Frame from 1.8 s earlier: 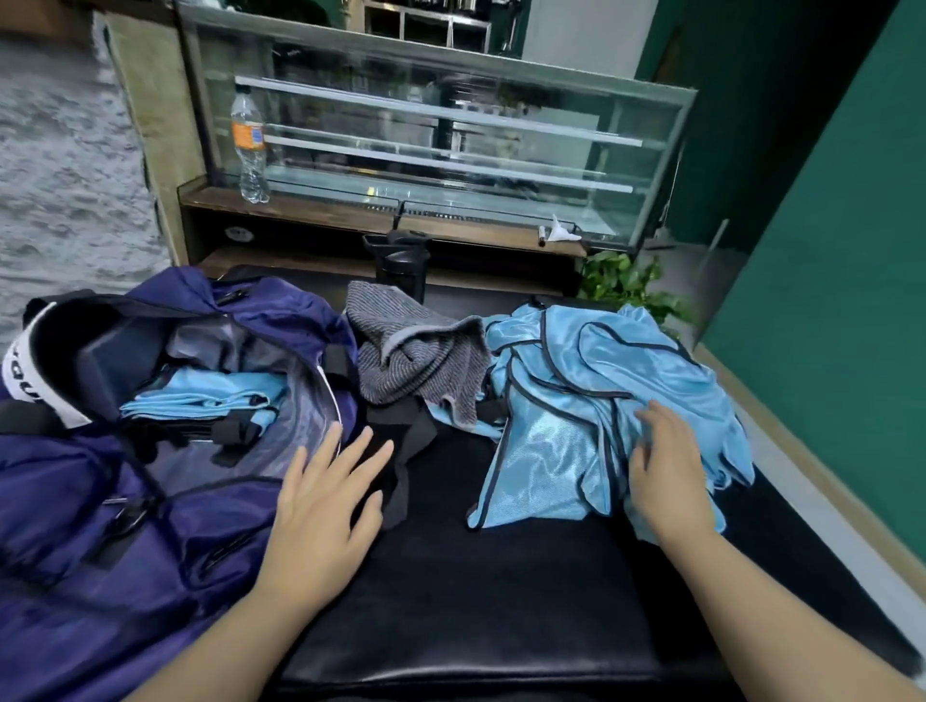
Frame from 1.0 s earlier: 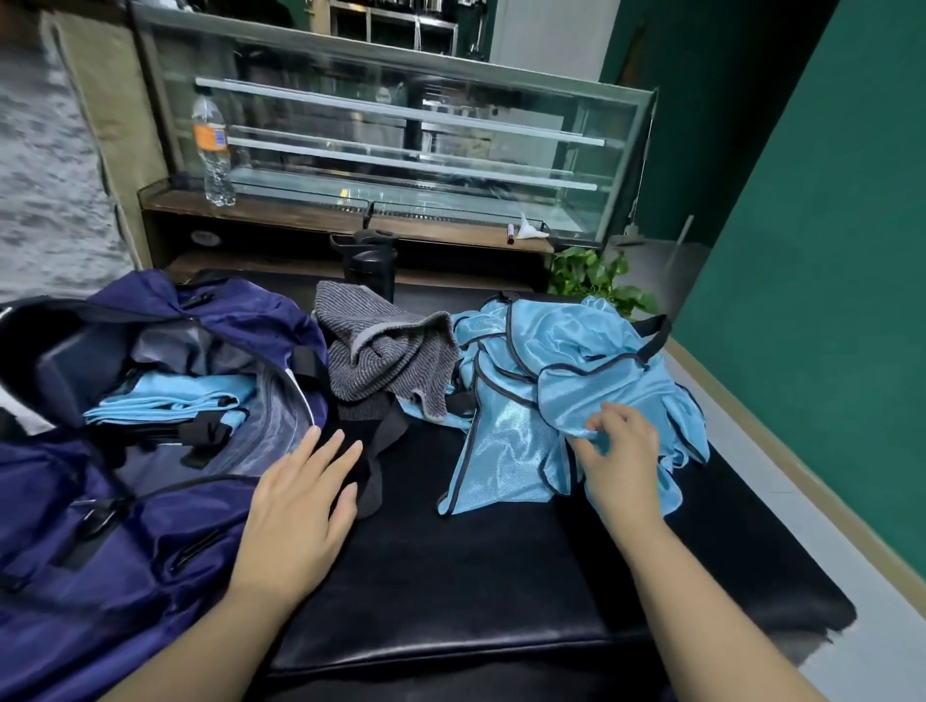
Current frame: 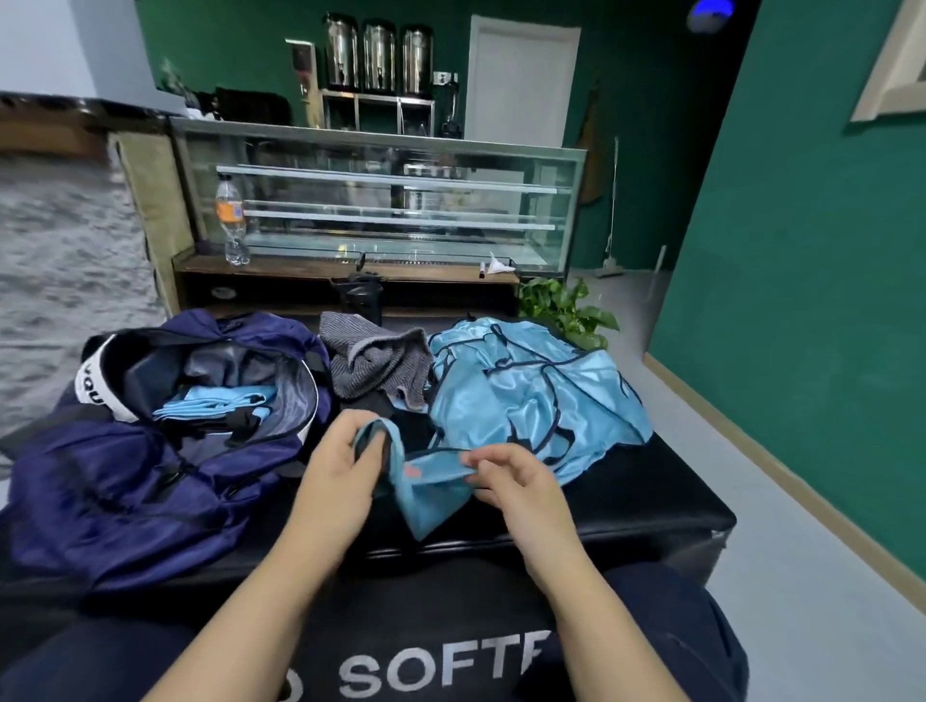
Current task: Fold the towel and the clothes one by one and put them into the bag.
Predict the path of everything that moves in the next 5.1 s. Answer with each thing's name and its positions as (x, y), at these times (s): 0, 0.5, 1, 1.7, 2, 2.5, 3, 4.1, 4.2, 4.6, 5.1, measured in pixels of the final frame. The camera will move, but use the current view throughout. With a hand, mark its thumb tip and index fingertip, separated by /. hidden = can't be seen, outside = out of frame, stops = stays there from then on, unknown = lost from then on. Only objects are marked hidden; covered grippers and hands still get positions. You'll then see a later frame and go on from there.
light blue sports vest with black trim: (485, 423) (464, 532) (452, 529) (432, 535) (428, 537) (411, 536) (426, 535) (445, 539) (445, 539) (436, 544) (447, 581)
left hand: (390, 428)/(395, 431) (330, 469)/(327, 458) (491, 566)/(462, 537) (408, 474)/(433, 482) (394, 450)/(422, 475) (351, 425)/(369, 438) (410, 477)/(405, 461) (382, 433)/(362, 444) (372, 439)/(357, 441) (384, 448)/(367, 459) (493, 536)/(475, 535)
right hand: (480, 467)/(466, 460) (579, 543)/(615, 512) (462, 474)/(459, 479) (436, 472)/(445, 439) (447, 462)/(445, 453) (437, 482)/(429, 459) (479, 449)/(478, 456) (579, 543)/(583, 493) (573, 549)/(591, 500) (565, 497)/(552, 500) (479, 455)/(462, 437)

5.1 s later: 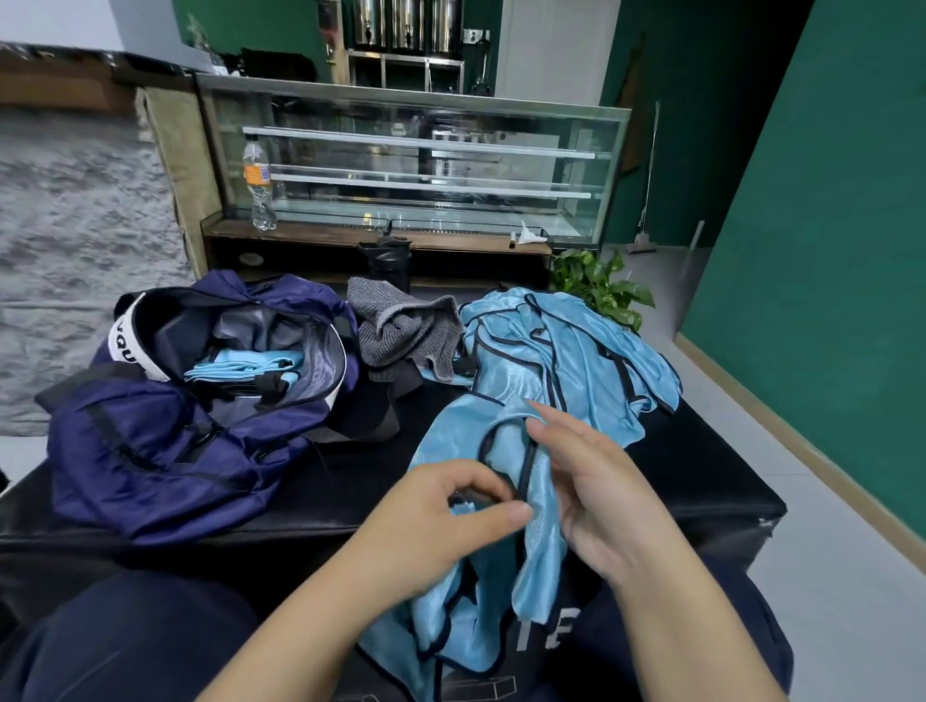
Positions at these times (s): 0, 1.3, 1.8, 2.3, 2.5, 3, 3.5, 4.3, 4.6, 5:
light blue sports vest with black trim: (489, 557) (459, 504) (462, 523) (463, 537) (460, 529) (450, 540) (446, 546) (469, 553) (460, 563) (459, 564)
left hand: (539, 513)/(518, 511) (442, 465)/(475, 380) (445, 447)/(444, 378) (445, 444)/(449, 441) (439, 422)/(450, 429) (390, 366)/(426, 399) (441, 406)/(433, 408) (500, 465)/(489, 466) (492, 453)/(472, 456) (484, 462)/(455, 441)
right hand: (522, 427)/(503, 406) (527, 464)/(506, 368) (527, 452)/(504, 396) (517, 427)/(506, 417) (528, 414)/(526, 418) (478, 439)/(464, 421) (489, 431)/(486, 445) (507, 420)/(500, 388) (496, 430)/(471, 429) (465, 463)/(461, 447)

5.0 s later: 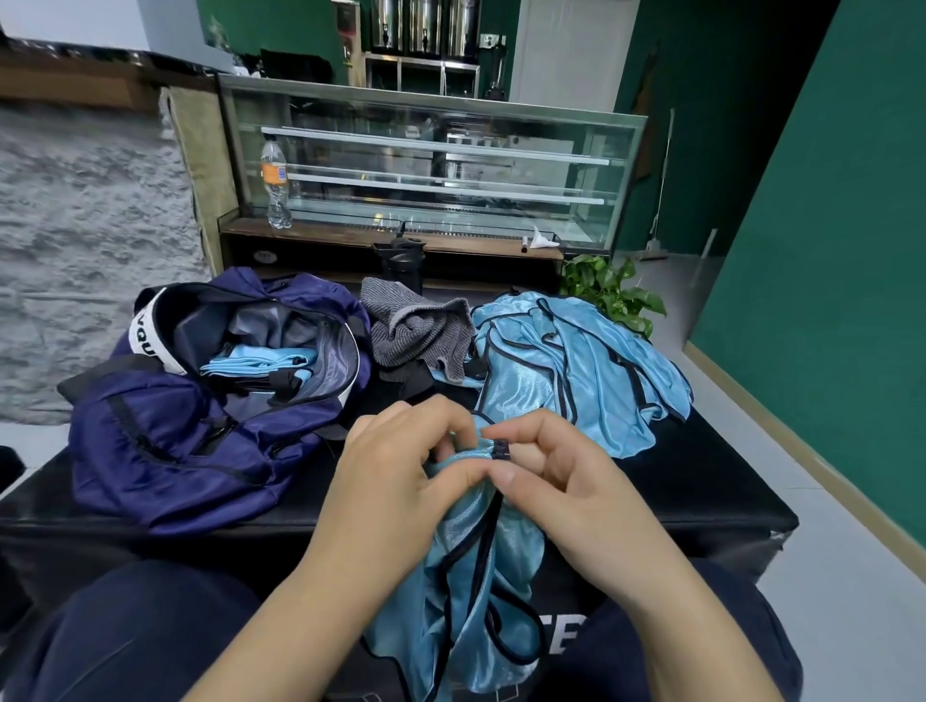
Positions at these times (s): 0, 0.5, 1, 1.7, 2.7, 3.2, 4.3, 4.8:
light blue sports vest with black trim: (475, 564) (470, 559) (485, 529) (383, 227) (508, 207) (579, 273) (498, 328) (459, 403)
left hand: (502, 464)/(473, 443) (474, 457)/(442, 467) (476, 397)/(444, 419) outside outside (527, 188)/(539, 195) outside (379, 264)/(368, 252)
right hand: (482, 465)/(479, 448) (507, 439)/(504, 437) (536, 384)/(526, 380) outside outside outside outside (577, 61)/(576, 87)

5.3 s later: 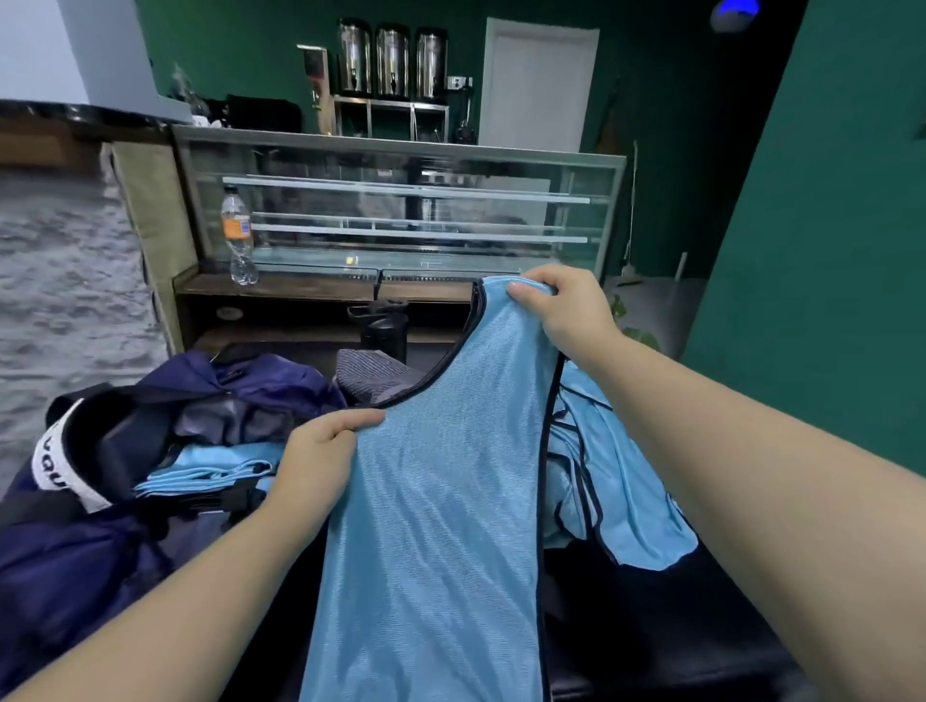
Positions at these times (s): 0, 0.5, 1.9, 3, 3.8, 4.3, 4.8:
light blue sports vest with black trim: (441, 521) (427, 552) (418, 617) (521, 602) (521, 618) (521, 617) (519, 611)
left hand: (344, 437)/(384, 418) (362, 473)/(381, 452) (365, 489)/(381, 468) (432, 453)/(424, 460) (429, 487)/(419, 502) (436, 486)/(423, 499) (448, 470)/(432, 474)
right hand: (507, 282)/(509, 291) (466, 370)/(470, 377) (466, 477)/(472, 457) (565, 469)/(585, 475) (554, 602)/(537, 580) (556, 501)/(571, 489) (547, 481)/(555, 461)

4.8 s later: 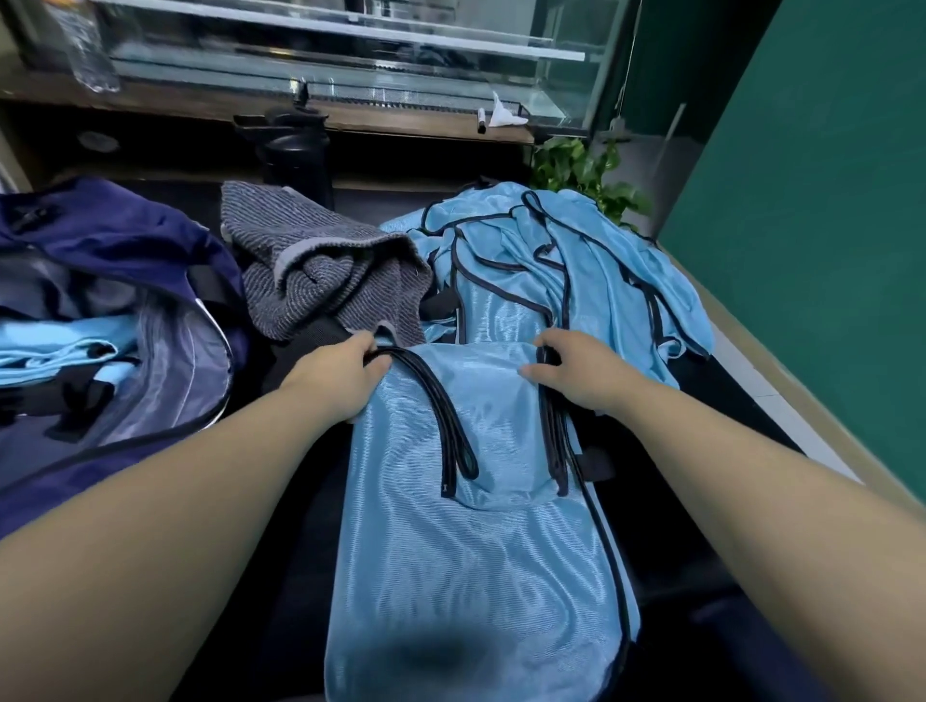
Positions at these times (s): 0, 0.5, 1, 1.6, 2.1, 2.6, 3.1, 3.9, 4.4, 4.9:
light blue sports vest with black trim: (475, 514) (473, 507) (473, 494) (482, 542) (496, 569) (496, 576) (487, 562) (467, 533) (500, 575) (492, 588)
left hand: (389, 353)/(369, 357) (385, 358)/(344, 373) (371, 307)/(372, 312) (346, 458)/(352, 449) (510, 557)/(521, 474) (519, 557)/(513, 575) (420, 425)/(421, 387) (360, 351)/(362, 351) (405, 528)/(397, 509) (393, 661)/(392, 656)
right hand: (517, 367)/(529, 341) (505, 349)/(553, 356) (536, 353)/(554, 317) (585, 428)/(571, 406) (584, 544)/(576, 451) (614, 539)/(563, 503) (553, 418)/(541, 405) (543, 388)/(546, 370) (623, 486)/(630, 455) (648, 596)/(636, 572)

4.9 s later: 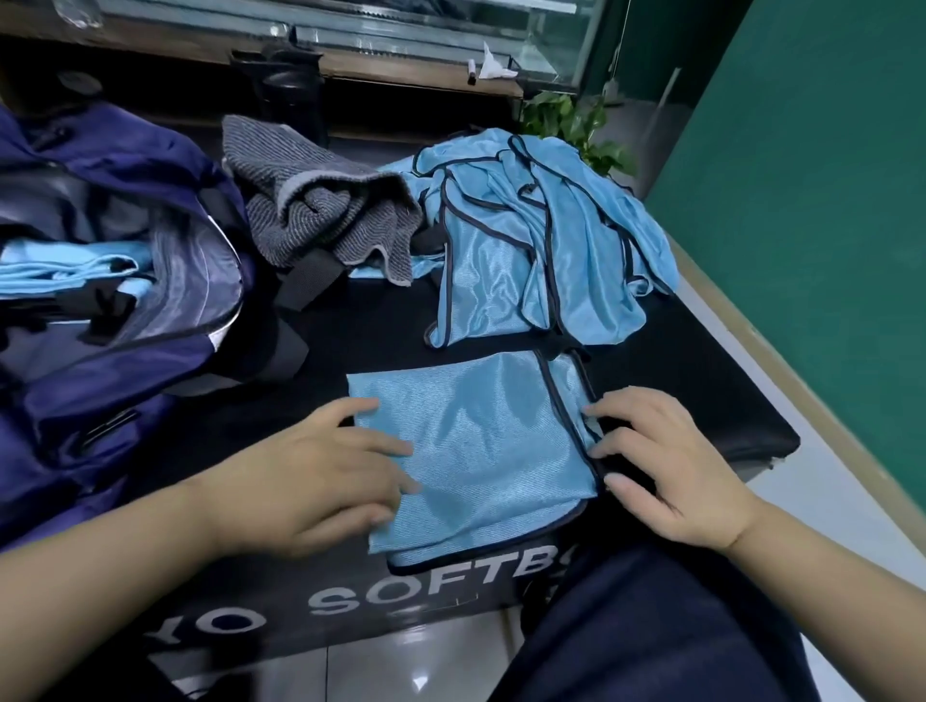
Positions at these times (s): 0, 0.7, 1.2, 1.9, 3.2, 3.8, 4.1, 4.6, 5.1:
light blue sports vest with black trim: (475, 456) (449, 465) (371, 424) (369, 444) (357, 399) (168, 290) (121, 242) (58, 260) (40, 260)
left hand: (394, 497)/(393, 506) (415, 400)/(381, 403) (281, 387)/(259, 389) (280, 465)/(332, 443) (318, 353)/(287, 371) (169, 264)/(136, 231) (48, 284)/(18, 255) outside outside
right hand: (600, 460)/(594, 452) (528, 489)/(518, 467) (488, 395)/(457, 384) (459, 489)/(418, 466) (364, 376)/(339, 291) (153, 207)/(192, 219) (173, 182)/(217, 177) (116, 247)/(104, 235) (93, 254)/(72, 241)

